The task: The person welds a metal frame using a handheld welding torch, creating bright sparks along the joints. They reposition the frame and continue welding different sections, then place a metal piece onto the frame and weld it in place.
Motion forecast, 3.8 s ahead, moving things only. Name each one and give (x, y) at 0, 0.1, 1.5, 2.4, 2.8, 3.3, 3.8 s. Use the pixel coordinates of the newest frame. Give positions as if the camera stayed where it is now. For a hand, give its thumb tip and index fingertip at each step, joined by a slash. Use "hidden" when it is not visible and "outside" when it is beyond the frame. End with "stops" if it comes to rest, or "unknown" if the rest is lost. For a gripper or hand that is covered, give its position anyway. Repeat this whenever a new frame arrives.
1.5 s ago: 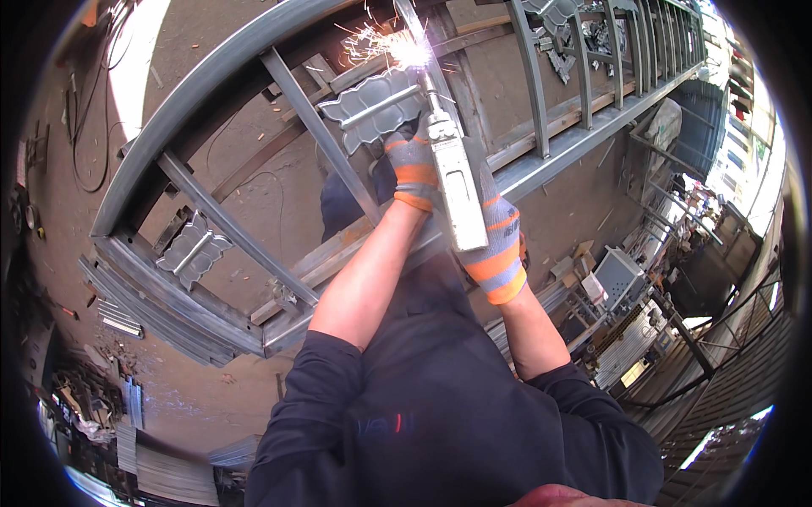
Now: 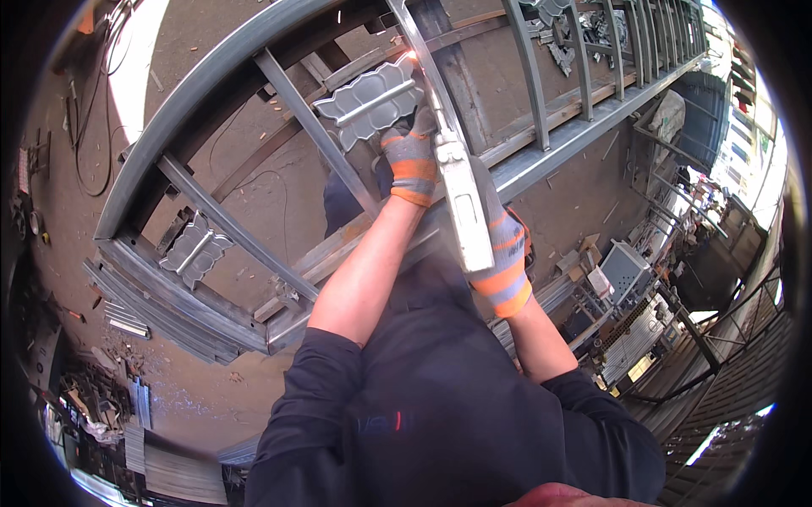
white handheld welding torch: (462, 200) (465, 206) (465, 228) (456, 217) (458, 219) (459, 220) (467, 230)
left hand: (424, 109)/(424, 107) (425, 108)/(422, 105) (394, 106)/(418, 115) (428, 151)/(447, 156) (424, 153)/(448, 153) (424, 151)/(450, 153) (436, 168)/(449, 161)
right hand: (451, 228)/(455, 203) (455, 238)/(458, 211) (458, 253)/(461, 226) (451, 243)/(458, 205) (455, 245)/(455, 212) (452, 243)/(454, 215) (456, 256)/(463, 222)

